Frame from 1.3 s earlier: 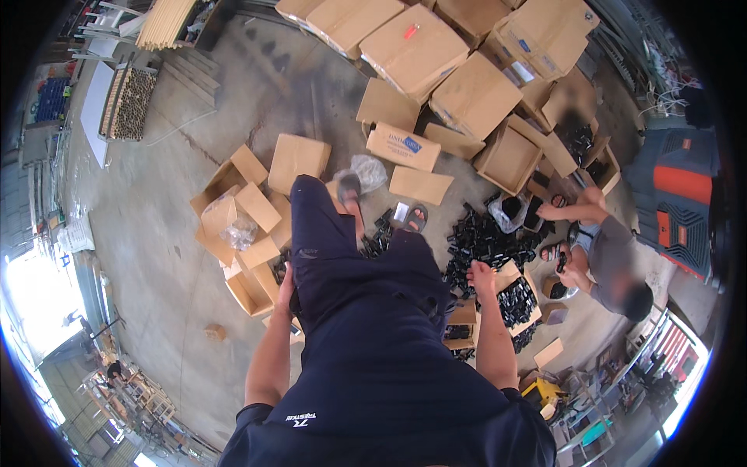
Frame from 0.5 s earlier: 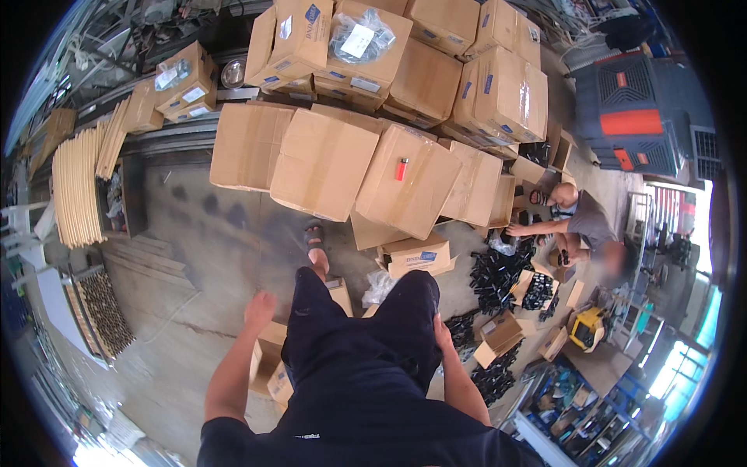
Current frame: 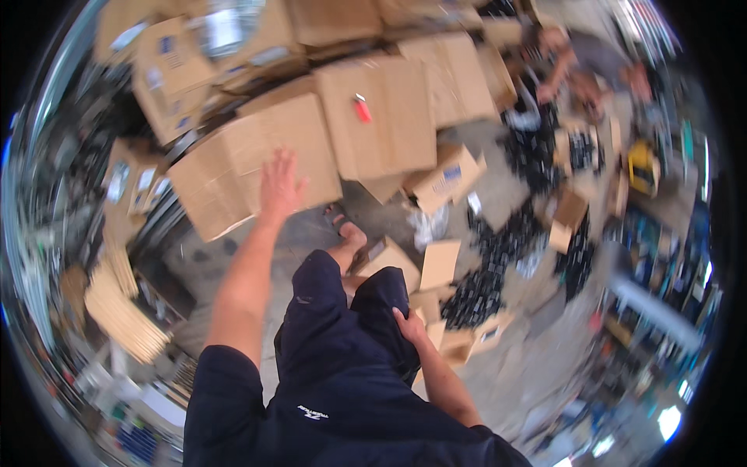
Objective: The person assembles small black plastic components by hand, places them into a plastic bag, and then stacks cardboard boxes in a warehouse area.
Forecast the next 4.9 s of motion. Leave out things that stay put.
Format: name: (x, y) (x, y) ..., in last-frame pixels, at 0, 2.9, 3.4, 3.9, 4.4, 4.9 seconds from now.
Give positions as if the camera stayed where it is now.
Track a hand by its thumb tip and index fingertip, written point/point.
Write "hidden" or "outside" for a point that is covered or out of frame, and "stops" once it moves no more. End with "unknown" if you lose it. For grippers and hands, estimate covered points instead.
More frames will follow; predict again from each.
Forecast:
taped cardboard box with a torn corner: (442, 181) (442, 181) (404, 191) (409, 190) (428, 180) (437, 186)
right hand: (394, 308)/(409, 309) (416, 200)/(426, 193) (413, 199)/(423, 193) (407, 214)/(411, 210) (410, 200)/(413, 197) (415, 211)/(417, 210)

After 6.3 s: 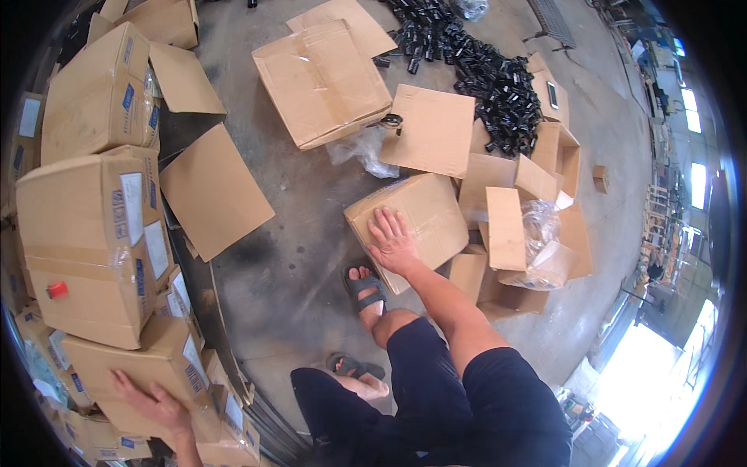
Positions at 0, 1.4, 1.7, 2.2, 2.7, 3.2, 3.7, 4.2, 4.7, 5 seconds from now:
left hand: (149, 383)/(118, 371) (250, 415)/(276, 409) (219, 345)/(246, 337) (299, 223)/(312, 265) unknown
right hand: (371, 248)/(371, 221) (609, 139)/(601, 130) (544, 129)/(544, 134) (547, 74)/(540, 94) (576, 102)/(566, 125) (577, 87)/(567, 104) (571, 81)/(562, 98) (575, 88)/(565, 105) (573, 80)/(563, 97) (570, 89)/(561, 105)

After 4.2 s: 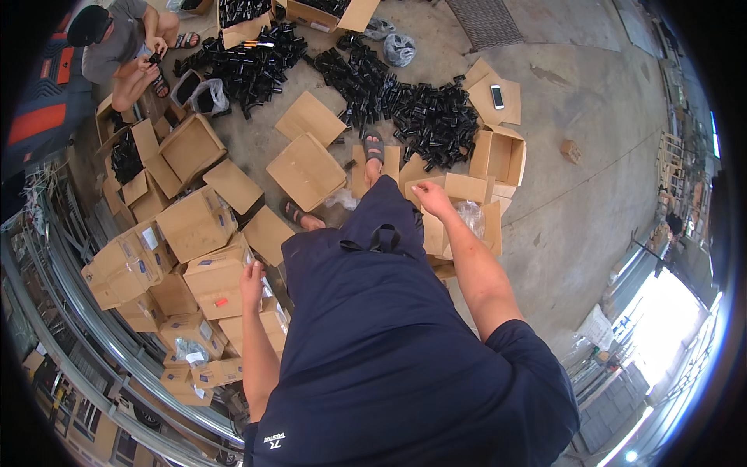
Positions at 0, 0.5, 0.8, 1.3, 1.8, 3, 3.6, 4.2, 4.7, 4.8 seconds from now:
left hand: (257, 261)/(261, 261) (258, 259)/(261, 259) (259, 258)/(264, 257) (264, 260)/(268, 260) (275, 246)/(277, 246) (236, 285)/(237, 285) (245, 283)/(247, 282) (288, 334)/(290, 330) (294, 346)/(292, 343) (298, 346)/(296, 342)
right hand: (413, 187)/(419, 187) (409, 186)/(415, 185) (411, 188)/(418, 186) (408, 188)/(415, 187) (406, 187)/(413, 186) (384, 274)/(386, 271) (369, 301)/(374, 298) (389, 342)/(389, 340) (392, 357)/(391, 357) (388, 356)/(390, 354)

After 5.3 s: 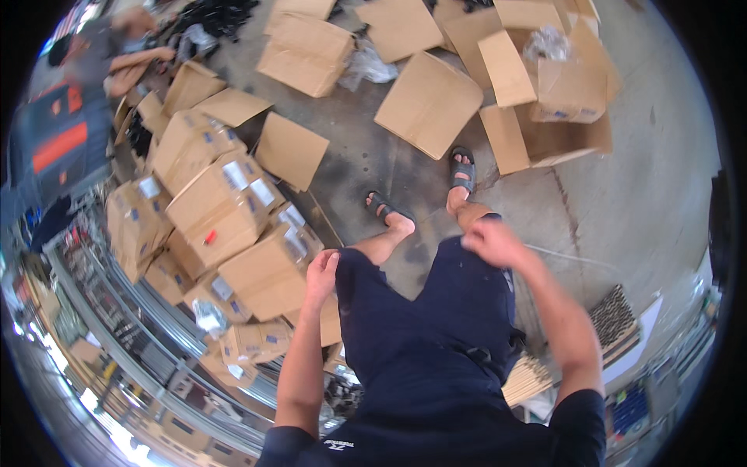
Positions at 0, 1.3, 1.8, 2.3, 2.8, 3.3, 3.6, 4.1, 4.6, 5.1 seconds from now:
left hand: (335, 254)/(337, 251) (354, 72)/(356, 57) (347, 52)/(329, 31) (342, 50)/(325, 30) (342, 49)/(330, 23) (340, 49)/(330, 23) (341, 50)/(332, 23) (342, 60)/(339, 39) (377, 114)/(370, 109) (389, 108)/(384, 104)
right hand: (464, 239)/(470, 235) (414, 78)/(412, 59) (417, 77)/(417, 56) (416, 77)/(416, 56) (416, 75)/(416, 55) (414, 75)/(413, 55) (416, 75)/(416, 56) (414, 73)/(414, 53) (464, 61)/(474, 58) (470, 59)/(486, 58)

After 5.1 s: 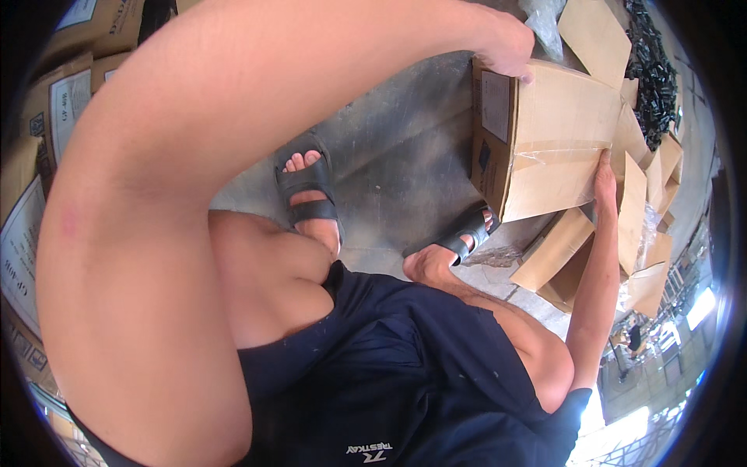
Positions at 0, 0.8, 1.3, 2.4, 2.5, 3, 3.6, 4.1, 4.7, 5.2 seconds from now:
sealed cardboard box with a white label: (546, 140) (554, 136) (547, 140) (519, 153) (519, 151) (522, 146) stops
left hand: (532, 80)/(510, 59) (493, 62)/(486, 41) (527, 97)/(506, 67) (503, 119)/(523, 68) (504, 121)/(524, 70) (500, 129)/(533, 85) (482, 139)/(493, 106) (249, 434)/(225, 389) unknown
right hand: (607, 151)/(597, 156) (608, 149)/(602, 159) (604, 148)/(594, 159) (562, 146)/(564, 153) (563, 148)/(564, 155) (546, 163)/(576, 153) (533, 174)/(558, 159) (490, 405)/(494, 377) (643, 346)/(634, 347) (620, 395)/(610, 392)

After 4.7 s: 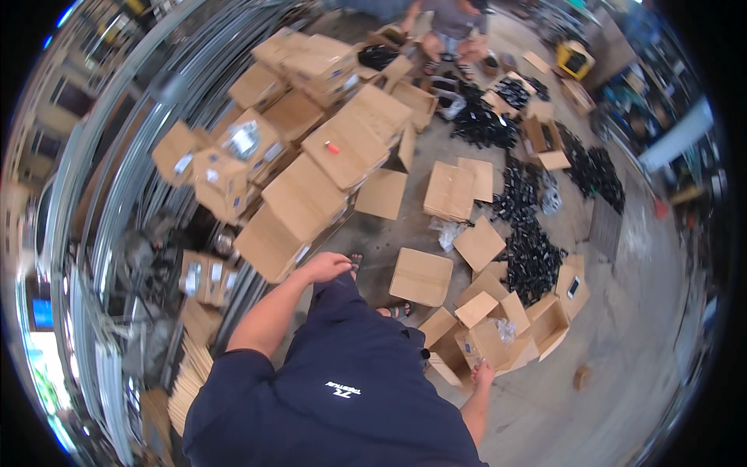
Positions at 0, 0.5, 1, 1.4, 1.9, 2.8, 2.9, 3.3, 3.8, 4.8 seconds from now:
left hand: (344, 265)/(344, 261) (291, 288)/(289, 290) (275, 270)/(276, 273) (276, 311)/(278, 316) (349, 350)/(325, 341) (349, 352)/(339, 349) (346, 347)/(338, 344) (290, 213)/(276, 205) (288, 191)/(272, 182) (303, 193)/(288, 188)
right hand: (482, 355)/(477, 359) (453, 349)/(450, 355) (425, 298)/(427, 303) (403, 280)/(410, 281) (377, 324)/(390, 308) (378, 334)/(387, 327) (378, 333)/(387, 326) (377, 327)/(387, 321) (377, 320)/(385, 315) (243, 144)/(245, 134)

